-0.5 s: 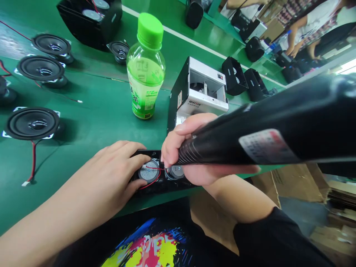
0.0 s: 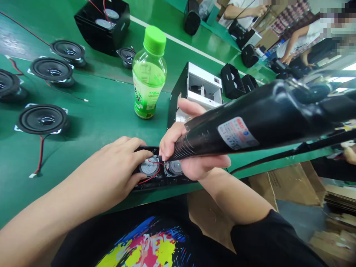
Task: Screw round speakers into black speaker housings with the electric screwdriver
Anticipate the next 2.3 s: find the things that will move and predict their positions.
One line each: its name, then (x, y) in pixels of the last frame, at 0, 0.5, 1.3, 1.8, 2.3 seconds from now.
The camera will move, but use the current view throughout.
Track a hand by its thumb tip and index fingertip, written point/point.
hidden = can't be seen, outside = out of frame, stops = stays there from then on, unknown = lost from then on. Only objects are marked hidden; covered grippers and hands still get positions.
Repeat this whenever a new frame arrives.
black electric screwdriver: (236, 125) (232, 127) (336, 75) (284, 126) (233, 175)

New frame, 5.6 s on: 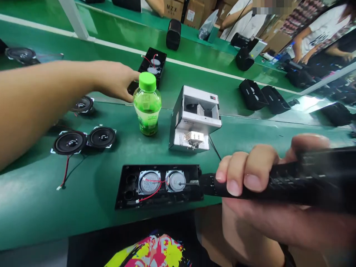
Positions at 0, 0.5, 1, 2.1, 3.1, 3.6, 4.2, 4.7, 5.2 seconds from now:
black electric screwdriver: (289, 180) (212, 172) (131, 163) (113, 157) (284, 101) (218, 147) (73, 249) (66, 266) outside

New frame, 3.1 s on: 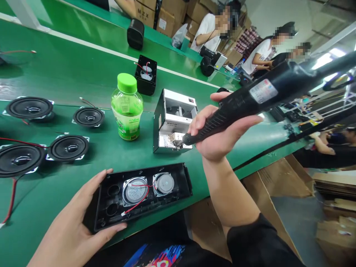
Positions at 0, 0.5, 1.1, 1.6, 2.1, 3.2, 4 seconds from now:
black electric screwdriver: (245, 102) (203, 141) hidden hidden hidden hidden hidden
black speaker housing: (144, 194) (143, 191) (141, 191) (140, 190) (142, 189) (139, 191) (134, 190)
left hand: (115, 215)/(101, 174) (128, 219)/(106, 170) (133, 222)/(111, 170) (135, 221)/(109, 169) (135, 221)/(114, 168) (135, 224)/(115, 168) (126, 215)/(110, 170)

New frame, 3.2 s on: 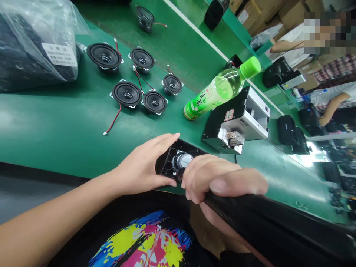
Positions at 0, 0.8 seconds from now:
left hand: (177, 185)/(181, 135) (167, 175)/(174, 134)

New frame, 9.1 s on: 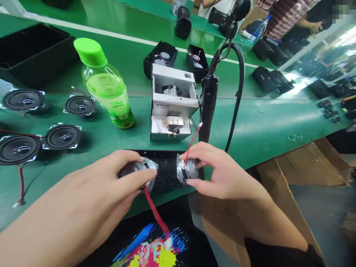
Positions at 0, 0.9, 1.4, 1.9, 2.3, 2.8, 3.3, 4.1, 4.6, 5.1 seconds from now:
black electric screwdriver: (207, 105) (207, 105) (207, 105) (207, 105) (207, 105) (225, 103) (312, 24) (271, 90) (216, 118) hidden
black speaker housing: (164, 171) (163, 173) (162, 170) (163, 171) (161, 170) (159, 172) (146, 173) (141, 177) stops
round speaker with red wire: (140, 172) (151, 170) (151, 169) (150, 169) (150, 169) (149, 170) (141, 168) hidden hidden hidden
small round speaker: (187, 169) (175, 168) (174, 166) (174, 166) (165, 167) stops
left hand: (122, 184)/(144, 174) (144, 172)/(148, 176) unknown
right hand: (187, 182)/(179, 163) (179, 172)/(171, 169) (178, 169)/(168, 167) (179, 172)/(168, 165) (204, 136)/(210, 112) (214, 104)/(213, 98) unknown

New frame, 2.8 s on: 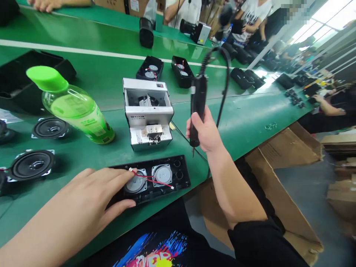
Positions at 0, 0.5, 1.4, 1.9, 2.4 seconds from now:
black electric screwdriver: (197, 108) (212, 41) (173, 103) (144, 127) hidden
black speaker housing: (146, 182) (132, 186) (127, 191) (126, 193) (125, 193)
round speaker with red wire: (135, 182) (126, 182) hidden hidden hidden
left hand: (127, 194)/(133, 176) (136, 185)/(140, 171) (145, 188)/(152, 176) (144, 186)/(150, 175) (146, 185)/(150, 177)
right hand: (187, 110)/(189, 103) (256, 16)/(184, 58) unknown

